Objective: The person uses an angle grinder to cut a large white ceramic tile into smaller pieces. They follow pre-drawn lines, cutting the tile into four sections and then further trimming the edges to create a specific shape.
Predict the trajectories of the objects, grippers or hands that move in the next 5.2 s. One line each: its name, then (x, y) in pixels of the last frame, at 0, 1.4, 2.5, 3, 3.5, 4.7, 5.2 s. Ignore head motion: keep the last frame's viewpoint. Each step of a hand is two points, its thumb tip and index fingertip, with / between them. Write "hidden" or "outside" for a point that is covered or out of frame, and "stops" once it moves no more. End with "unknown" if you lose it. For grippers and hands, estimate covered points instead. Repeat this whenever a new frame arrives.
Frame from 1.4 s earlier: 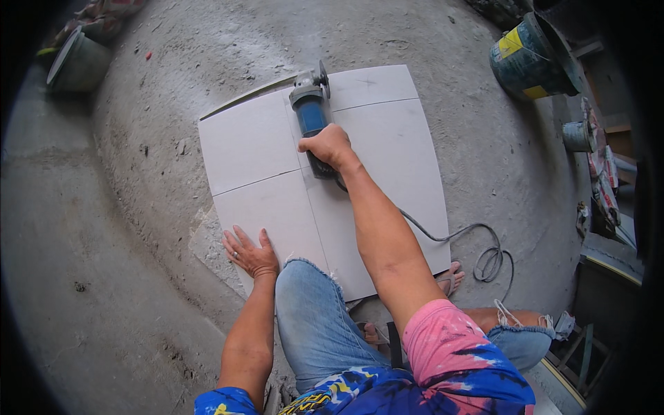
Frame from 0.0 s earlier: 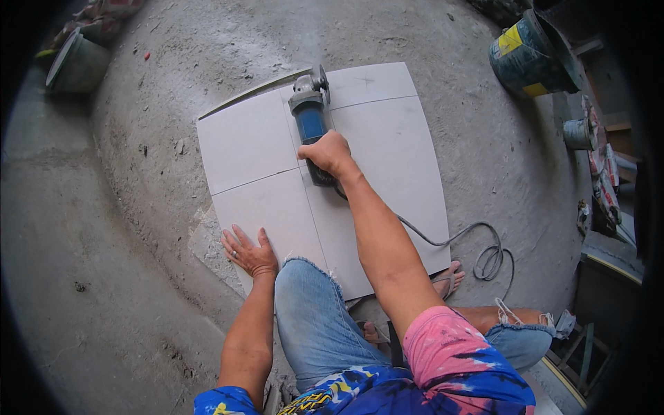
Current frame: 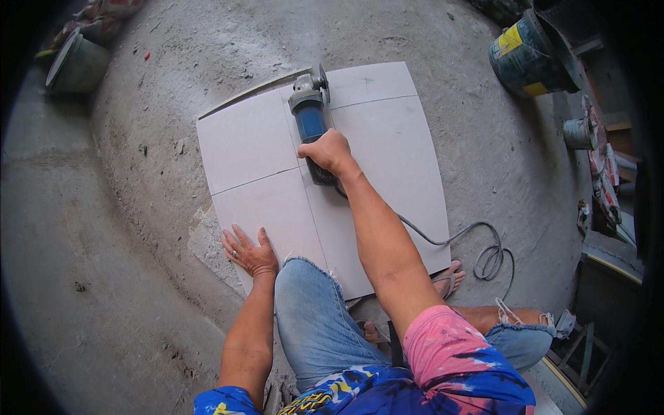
right hand: (302, 154)/(317, 153) (305, 160)/(319, 158) (306, 160)/(320, 158) (306, 163)/(322, 161) (307, 163)/(321, 160) (307, 162)/(321, 155) (312, 166)/(325, 153)

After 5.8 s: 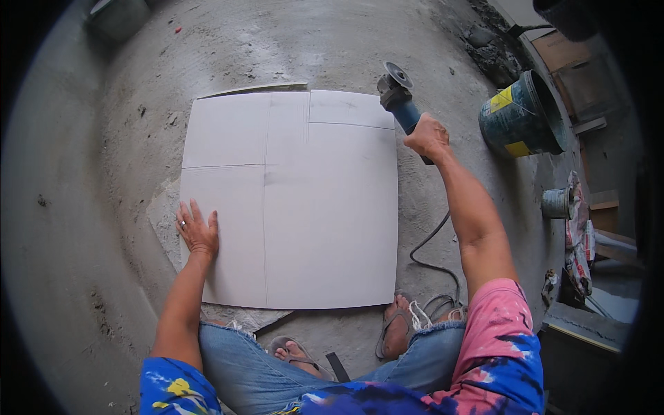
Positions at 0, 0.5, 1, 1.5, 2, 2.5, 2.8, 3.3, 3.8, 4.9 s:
blue and black angle grinder: (406, 112) (398, 96) (389, 77) (369, 68) (369, 153) (362, 228) (388, 205) (447, 176) (442, 181) (447, 189)
large white ceramic tile: (290, 197) (290, 201) (284, 205) (270, 216) (259, 221) stops
left hand: (212, 214)/(189, 201) (259, 237)/(245, 228) (358, 283)/(358, 285) (326, 308)/(325, 308) (344, 250)/(323, 240) (380, 238)/(369, 221) (384, 241)/(358, 219) (345, 286)/(313, 256) (347, 288)/(315, 257) unknown
right hand: (411, 138)/(421, 126) (395, 122)/(405, 118) (376, 107)/(383, 102) (361, 106)/(369, 93) (370, 198)/(373, 175) (372, 265)/(372, 240) (389, 236)/(395, 215) (444, 200)/(456, 193) (442, 205)/(454, 197) (362, 125)/(355, 90)

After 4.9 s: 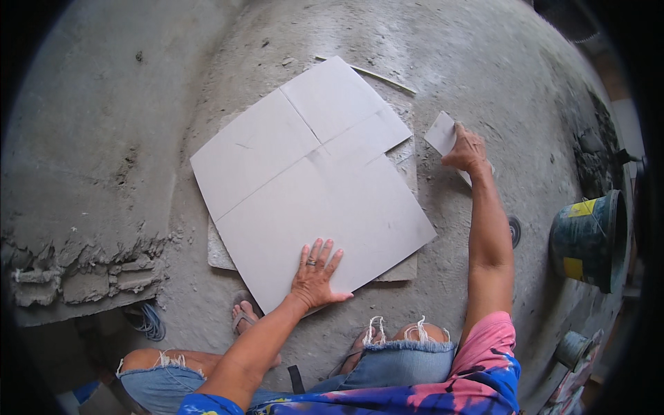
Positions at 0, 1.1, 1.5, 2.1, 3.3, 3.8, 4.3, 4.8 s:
small rectangular white tile offcut: (448, 140) (511, 315) (508, 312) (513, 327) stops
right hand: (450, 160)/(459, 125) (511, 302)/(531, 300) (513, 298)/(529, 299) (430, 287)/(441, 277) (407, 283)/(413, 272) (416, 268)/(423, 257) (417, 248)/(431, 235) (411, 239)/(414, 231)

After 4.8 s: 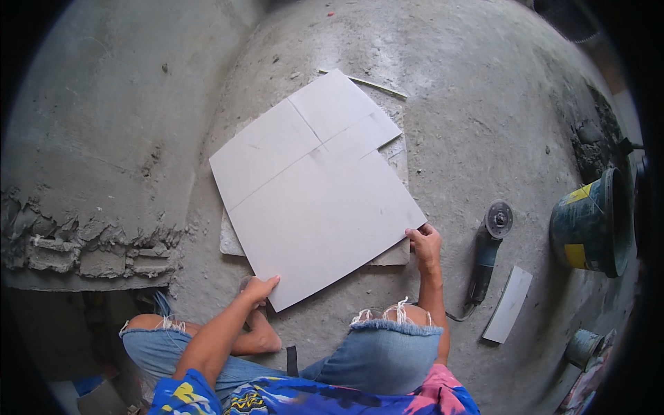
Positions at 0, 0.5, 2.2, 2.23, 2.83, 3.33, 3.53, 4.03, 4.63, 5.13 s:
blue and black angle grinder: (487, 252) (487, 252) (487, 252) (487, 252) (487, 252) (487, 252) (487, 252) (486, 254) (500, 240) outside
large white ceramic tile: (316, 189) (334, 189) (274, 105) (272, 103) (219, 124) (238, 114) (248, 126) (229, 104) (188, 82) (163, 84)
left hand: (278, 276)/(266, 279) (322, 287)/(318, 293) (334, 211)/(328, 187) (317, 177)/(309, 146) (134, 62)/(135, 52) (136, 55)/(139, 44) (131, 58)/(122, 73) (138, 38)/(117, 77) (160, 33)/(129, 74) (149, 26)/(152, 43)
right hand: (409, 230)/(412, 223) (435, 189)/(438, 191) (420, 32)/(425, 46) (419, 31)/(425, 44) (403, 29)/(413, 49) (420, 31)/(427, 46) (484, 65)/(511, 69) (468, 279)/(487, 277) (480, 265)/(484, 267) (399, 264)/(449, 205)

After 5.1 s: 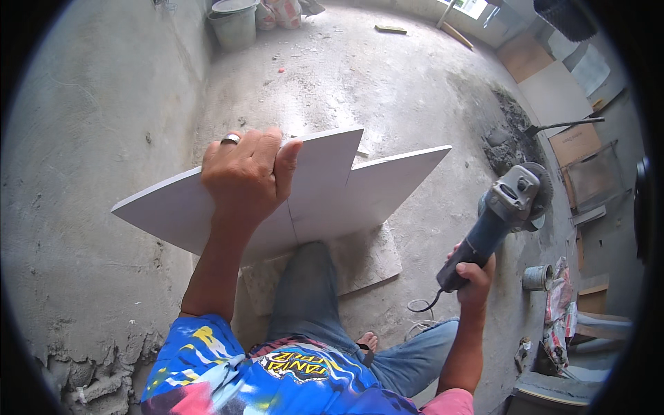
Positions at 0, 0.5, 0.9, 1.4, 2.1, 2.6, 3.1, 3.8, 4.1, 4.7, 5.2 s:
blue and black angle grinder: (488, 230) (475, 151) (418, 143) (425, 152) (422, 150) (422, 148) (444, 145) (421, 228) (415, 229) (411, 228) (408, 230)
large white ceramic tile: (303, 199) (311, 227) (330, 252) (334, 250) (334, 250) (334, 250) (329, 240) (332, 232) (330, 231) (327, 233) (326, 235)
left hand: (299, 138)/(273, 149) (293, 153)/(282, 163) (306, 203)/(288, 222) (356, 86)/(345, 129) (383, 93)/(404, 139) (387, 70)/(405, 127) (314, 214)/(289, 200) (307, 195)/(285, 182) stops
right hand: (464, 266)/(463, 243) (473, 149)/(441, 125) (411, 123)/(382, 117) (417, 145)/(383, 133) (424, 174)/(383, 155) (418, 173)/(377, 152) (429, 146)/(401, 141) (446, 270)/(403, 262) (441, 269)/(399, 264) (435, 266)/(394, 261) (428, 271)/(388, 264)

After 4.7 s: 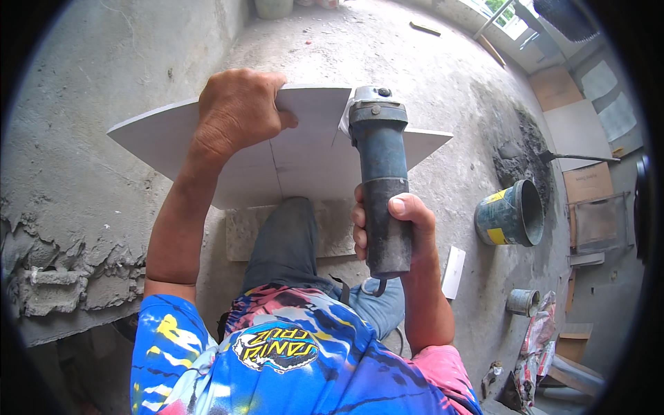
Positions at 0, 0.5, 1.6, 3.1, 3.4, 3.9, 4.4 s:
left hand: (288, 119)/(271, 100) (288, 116)/(273, 101) (287, 117)/(273, 97) (284, 110)/(272, 90) (284, 107)/(273, 86) stops
right hand: (397, 201)/(358, 196) (389, 205)/(351, 198) (389, 191)/(360, 192) (391, 187)/(354, 185) (386, 186)/(352, 187) (395, 172)/(361, 180) (396, 170)/(356, 178)

